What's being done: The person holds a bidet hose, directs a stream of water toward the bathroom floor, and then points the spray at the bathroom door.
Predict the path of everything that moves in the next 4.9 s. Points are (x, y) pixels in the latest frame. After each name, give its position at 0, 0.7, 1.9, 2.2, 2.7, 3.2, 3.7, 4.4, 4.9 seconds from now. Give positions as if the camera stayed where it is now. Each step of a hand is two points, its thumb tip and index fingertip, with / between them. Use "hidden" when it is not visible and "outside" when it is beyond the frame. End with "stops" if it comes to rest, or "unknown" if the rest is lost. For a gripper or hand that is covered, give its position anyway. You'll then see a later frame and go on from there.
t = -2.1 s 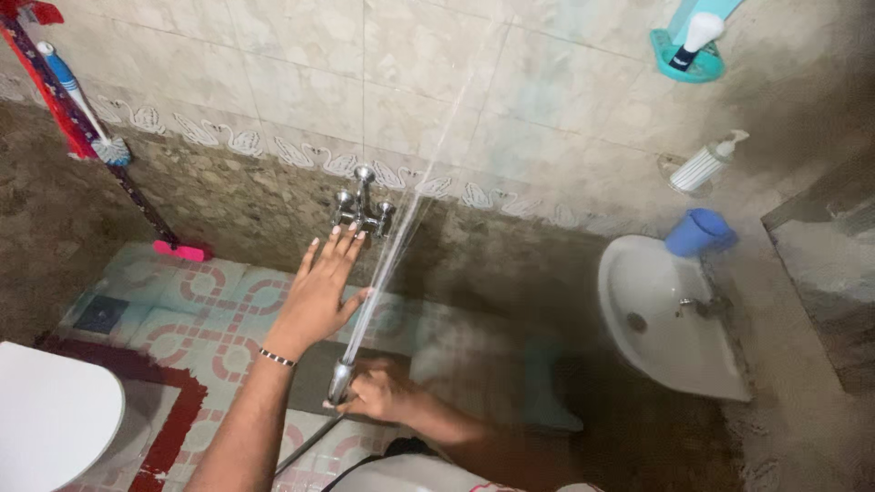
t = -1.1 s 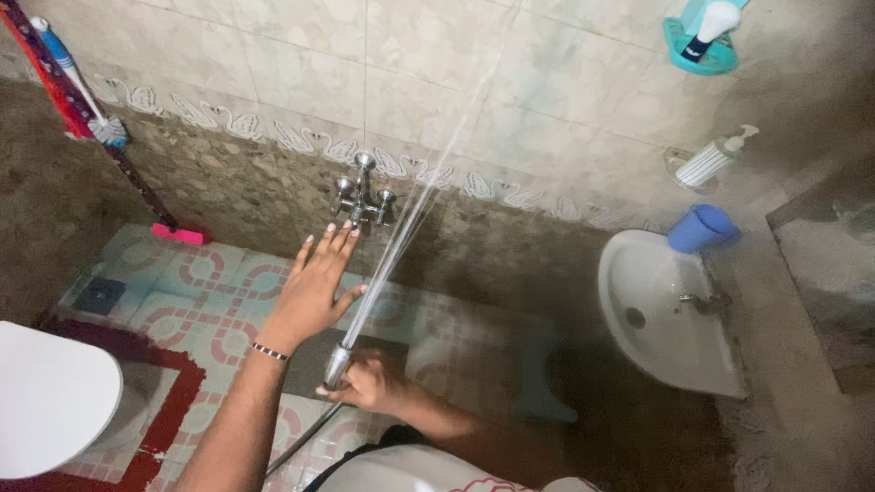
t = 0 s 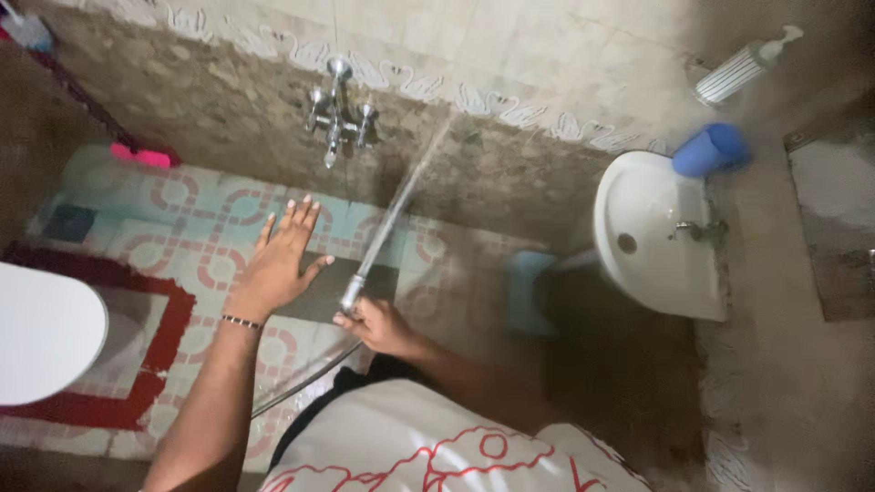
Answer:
chrome bidet sprayer with hose: (351, 297) (334, 329) (329, 324) (391, 289) (430, 290) (456, 298) (455, 288) (480, 298) (487, 298)
left hand: (331, 261)/(314, 203) (312, 283)/(281, 229) (317, 318)/(283, 273) (327, 331)/(294, 289) (382, 328)/(367, 284) (403, 319)/(392, 283) (409, 328)/(402, 292) (403, 333)/(397, 298) (402, 337)/(397, 301)
right hand: (341, 319)/(356, 314) (333, 362)/(346, 350) (339, 344)/(344, 339) (384, 304)/(392, 308) (427, 284)/(420, 287) (452, 301)/(445, 304) (455, 292)/(447, 294) (481, 299)/(470, 296) (489, 289)/(471, 283)

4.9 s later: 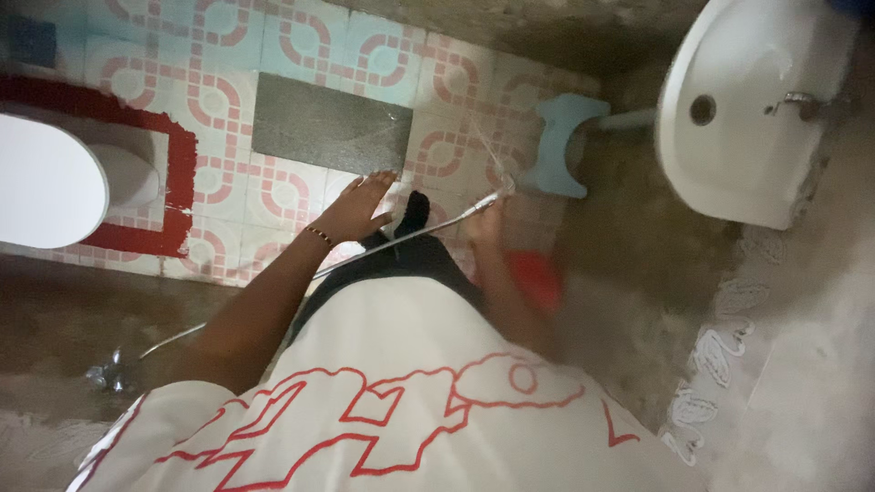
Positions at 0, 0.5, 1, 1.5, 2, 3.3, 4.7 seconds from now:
chrome bidet sprayer with hose: (498, 194) (483, 199) (459, 200) (464, 167) (475, 138) (469, 119) (247, 155)
left hand: (390, 217)/(392, 174) (386, 209)/(371, 165) (375, 203)/(358, 161) (371, 198)/(347, 159) (376, 188)/(349, 152) (355, 182)/(326, 149) (230, 157)/(194, 144)
right hand: (503, 184)/(485, 172) (488, 182)/(475, 183) (473, 174)/(456, 171) (468, 146)/(459, 149) (480, 118)/(473, 120) (480, 92)/(465, 91) (257, 157)/(252, 145)

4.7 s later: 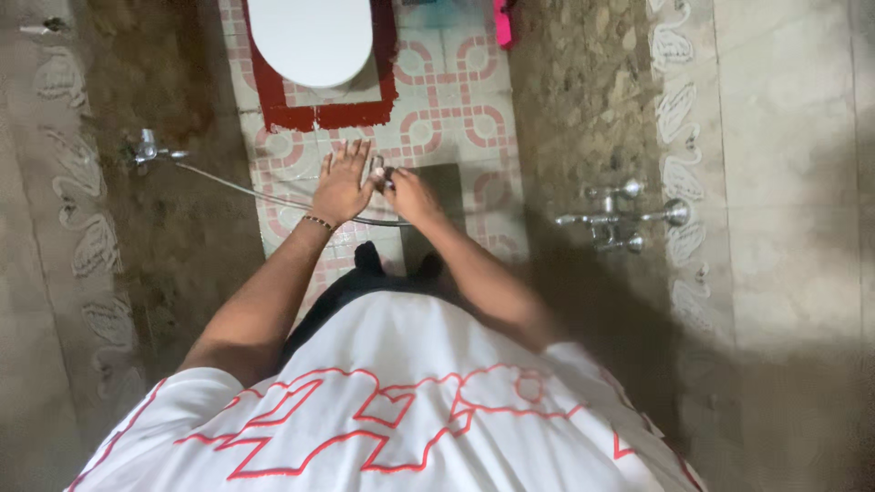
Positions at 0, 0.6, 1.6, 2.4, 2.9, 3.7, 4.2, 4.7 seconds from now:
chrome bidet sprayer with hose: (380, 176) (390, 211) (384, 205) (151, 487) outside outside outside outside
left hand: (382, 174)/(367, 140) (374, 177)/(358, 149) (352, 201)/(330, 178) outside outside outside unknown
right hand: (386, 185)/(389, 174) (389, 223)/(395, 214) (381, 214)/(392, 210) outside/(164, 479) outside outside outside outside

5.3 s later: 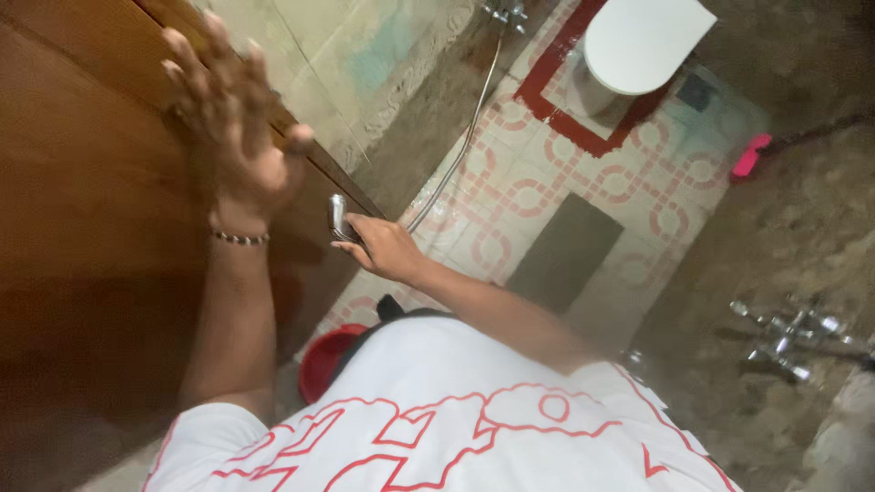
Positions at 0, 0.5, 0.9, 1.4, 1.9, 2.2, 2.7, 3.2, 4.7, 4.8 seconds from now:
chrome bidet sprayer with hose: (339, 220) (347, 206) (347, 218) (353, 194) (360, 192) (363, 190) (358, 197) (357, 203) (367, 207) (358, 201)
left hand: (292, 132)/(242, 52) (321, 149)/(298, 49) (307, 139)/(300, 34) (387, 115)/(388, 27) (396, 140)/(407, 47) (390, 135)/(400, 38) (366, 133)/(380, 30) (336, 129)/(365, 15) (316, 151)/(344, 30) (311, 150)/(341, 29)
right hand: (340, 247)/(349, 219) (346, 230)/(357, 206) (346, 242)/(355, 218) (349, 221)/(364, 198) (351, 212)/(366, 190) (356, 211)/(366, 191) (353, 223)/(364, 201) (354, 231)/(366, 209) (365, 233)/(374, 208) (357, 230)/(367, 203)

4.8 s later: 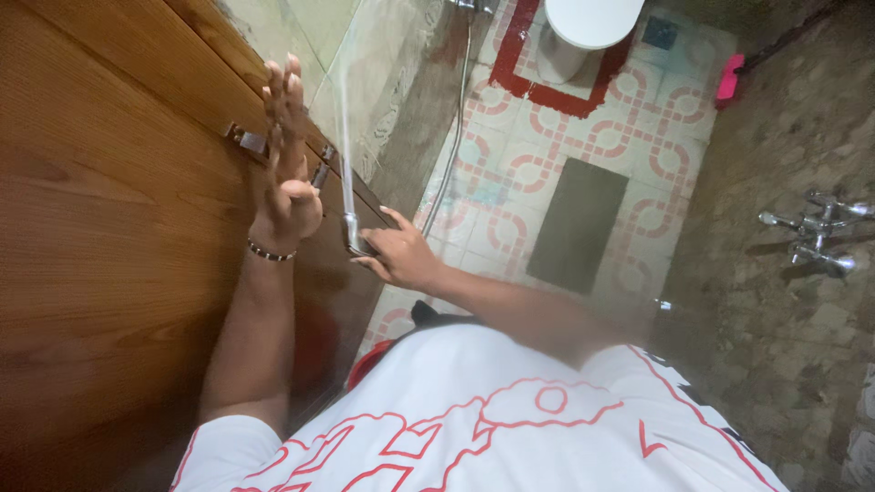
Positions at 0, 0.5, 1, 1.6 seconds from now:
chrome bidet sprayer with hose: (354, 236) (329, 223) (325, 210) (325, 202)
left hand: (293, 193)/(296, 78) (235, 177)/(224, 32) (262, 165)/(246, 19) (333, 155)/(297, 16)
right hand: (359, 264)/(363, 236) (336, 251)/(341, 222) (334, 241)/(339, 211) (332, 228)/(336, 199)

